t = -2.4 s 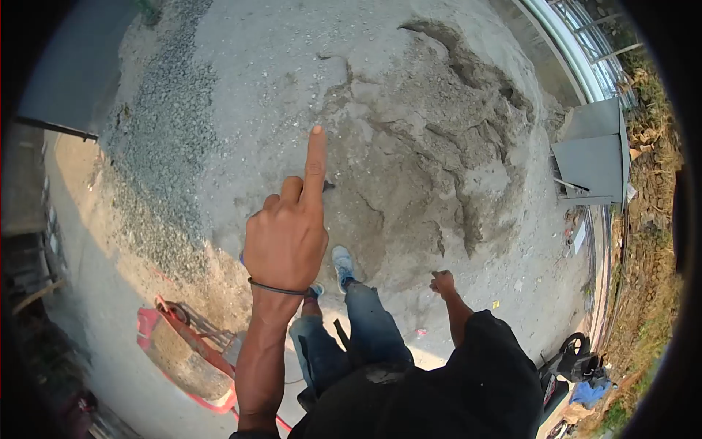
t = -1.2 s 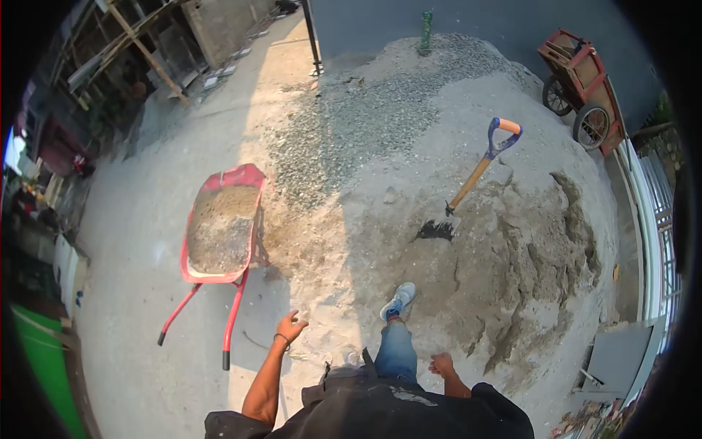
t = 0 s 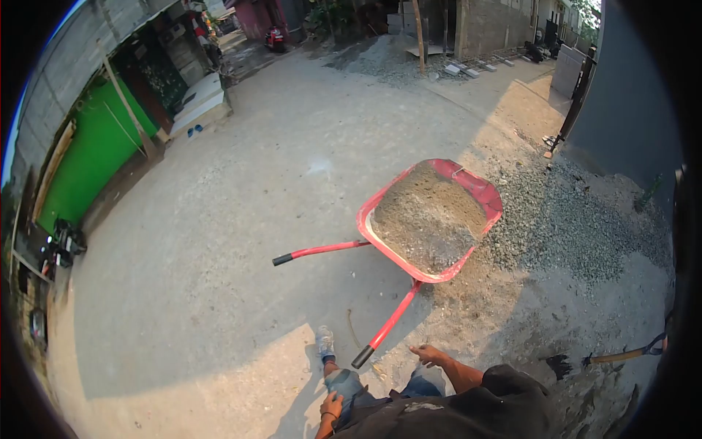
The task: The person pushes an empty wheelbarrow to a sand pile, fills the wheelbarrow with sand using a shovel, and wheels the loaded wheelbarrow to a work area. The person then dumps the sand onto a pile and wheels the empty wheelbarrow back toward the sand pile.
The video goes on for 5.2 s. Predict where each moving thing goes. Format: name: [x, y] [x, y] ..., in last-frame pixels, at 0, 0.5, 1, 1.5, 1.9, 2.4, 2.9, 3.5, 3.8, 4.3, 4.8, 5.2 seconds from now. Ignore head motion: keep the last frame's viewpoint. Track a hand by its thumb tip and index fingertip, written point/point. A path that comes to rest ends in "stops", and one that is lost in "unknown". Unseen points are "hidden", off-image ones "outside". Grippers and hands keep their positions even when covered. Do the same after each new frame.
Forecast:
red wheelbarrow: [428, 222] [427, 222] [430, 222] [451, 207] [466, 176] [475, 129] [482, 101] [490, 82] [495, 75] [505, 70] [514, 64] [518, 60]
left hand: [342, 396]/[335, 393] [278, 272]/[269, 255] [287, 277]/[284, 275] [340, 280]/[338, 280] [376, 241]/[375, 242] [421, 144]/[415, 147] [444, 92]/[439, 98] [462, 71]/[457, 70] [471, 61]/[467, 60] [482, 58]/[479, 56] [496, 50]/[494, 50] [502, 47]/[500, 46]
right hand: [411, 348]/[417, 354] [370, 344]/[369, 349] [383, 347]/[370, 358] [478, 330]/[467, 354] [511, 267]/[507, 286] [517, 163]/[517, 172] [513, 117]/[515, 122] [511, 93]/[514, 94] [514, 83]/[515, 84] [519, 76]/[520, 78] [527, 68]/[529, 69] [529, 65]/[530, 66]

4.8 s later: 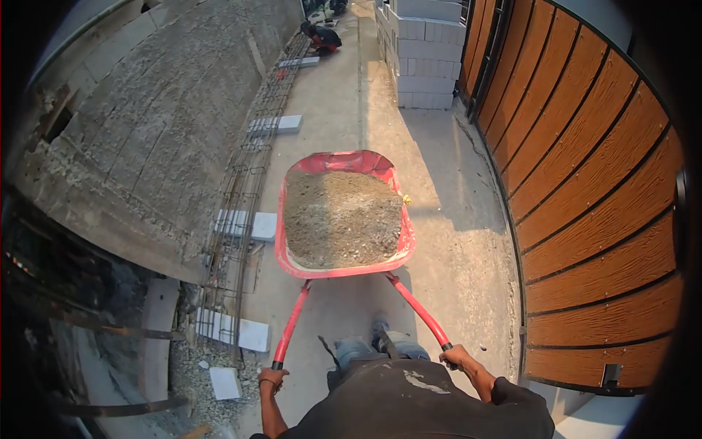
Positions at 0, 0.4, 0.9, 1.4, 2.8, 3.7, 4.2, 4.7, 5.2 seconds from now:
red wheelbarrow: [343, 217] [336, 126] [337, 72] [339, 42] [350, 27] [352, 20] [351, 12] [350, 7] [348, 5]
left hand: [286, 373]/[280, 377] [278, 239]/[271, 241] [293, 131]/[288, 132] [303, 73]/[299, 73] [312, 37]/[309, 38] [325, 29]/[323, 30] [333, 19]/[332, 19] [327, 14]/[326, 14] [326, 10]/[325, 10]
right hand: [440, 359]/[445, 358] [415, 240]/[421, 241] [393, 130]/[396, 130] [377, 73]/[379, 74] [365, 35]/[367, 35] [373, 24]/[375, 24] [376, 13]/[377, 14] [367, 8]/[368, 9] [361, 5]/[362, 5]

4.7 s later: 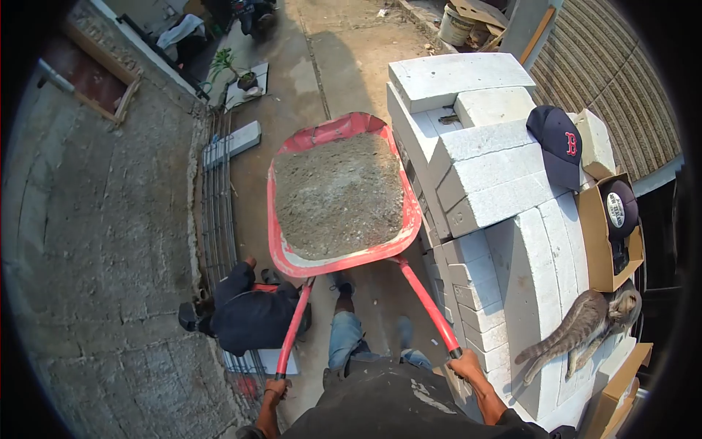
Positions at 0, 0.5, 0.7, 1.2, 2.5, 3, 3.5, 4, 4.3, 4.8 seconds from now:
red wheelbarrow: [341, 198] [313, 107] [307, 86] [304, 44] outside outside outside outside outside outside
left hand: [290, 385]/[287, 388] [251, 261]/[247, 262] [254, 214]/[250, 219] [248, 128]/[244, 132] [284, 14]/[281, 15] outside/[288, 1] outside outside outside outside
right hand: [451, 365]/[456, 363] [406, 228]/[412, 230] [394, 173]/[399, 175] [359, 80]/[363, 80] outside outside outside outside outside outside

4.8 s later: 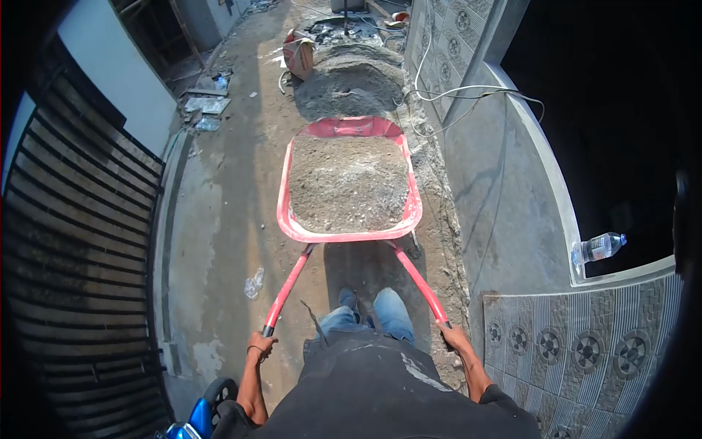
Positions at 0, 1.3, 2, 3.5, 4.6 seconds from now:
red wheelbarrow: [348, 183] outside outside outside outside
left hand: [277, 342]/[270, 345] outside outside outside outside
right hand: [437, 325]/[443, 337] outside outside outside outside

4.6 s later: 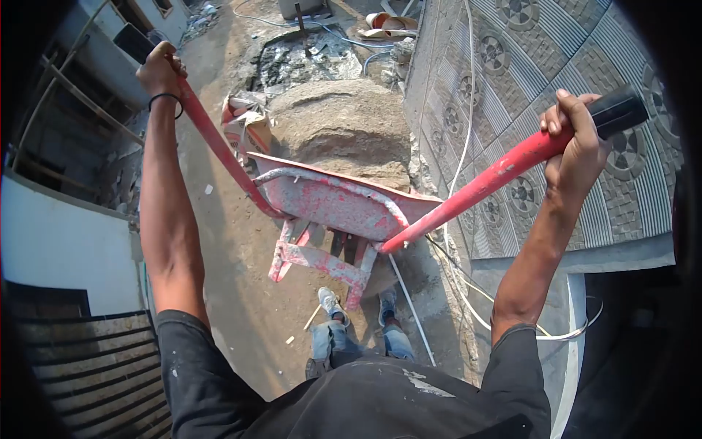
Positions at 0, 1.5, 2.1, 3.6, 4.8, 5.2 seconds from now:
red wheelbarrow: [335, 209] [298, 208] [264, 183] [299, 186] outside outside
left hand: [169, 45]/[171, 53] [130, 105]/[135, 112] [213, 5]/[214, 15] [161, 63]/[165, 72] [162, 411]/[155, 412] [126, 262]/[127, 266]
right hand: [565, 94]/[576, 101] [519, 35]/[528, 36] [559, 261]/[583, 266] [533, 51]/[544, 53] [591, 367]/[594, 368] [559, 424]/[557, 428]

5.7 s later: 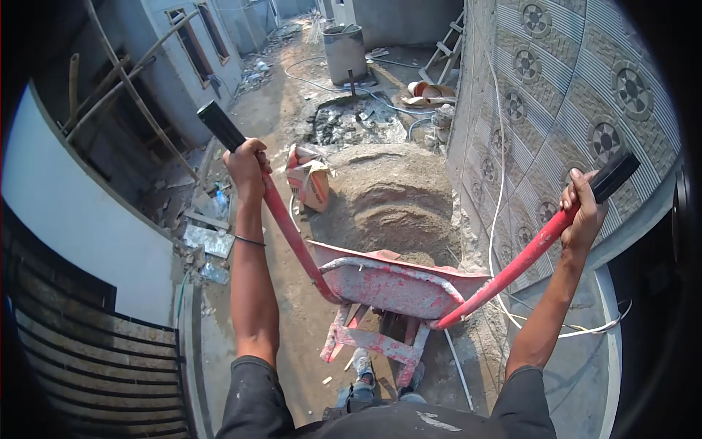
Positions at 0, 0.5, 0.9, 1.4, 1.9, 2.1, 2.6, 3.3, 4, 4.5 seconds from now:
red wheelbarrow: [391, 288] [381, 278] [370, 288] [355, 325] [331, 320] [314, 303] [288, 252] [267, 155] [293, 201] [365, 284]
left hand: [260, 141]/[260, 148] [302, 116]/[301, 127] [308, 117]/[310, 124] [255, 155]/[256, 164] [221, 178]/[227, 188] [221, 172]/[228, 181] [254, 155]/[251, 156] [250, 149]/[248, 149] [313, 137]/[315, 133] [392, 180]/[396, 176]
right hand: [575, 168]/[581, 181] [585, 152]/[587, 158] [607, 187]/[608, 198] [593, 199]/[594, 212] [585, 176]/[587, 183] [585, 172]/[584, 188] [545, 183]/[545, 200] [240, 226]/[235, 236] [196, 235]/[195, 242] [249, 274]/[245, 277]

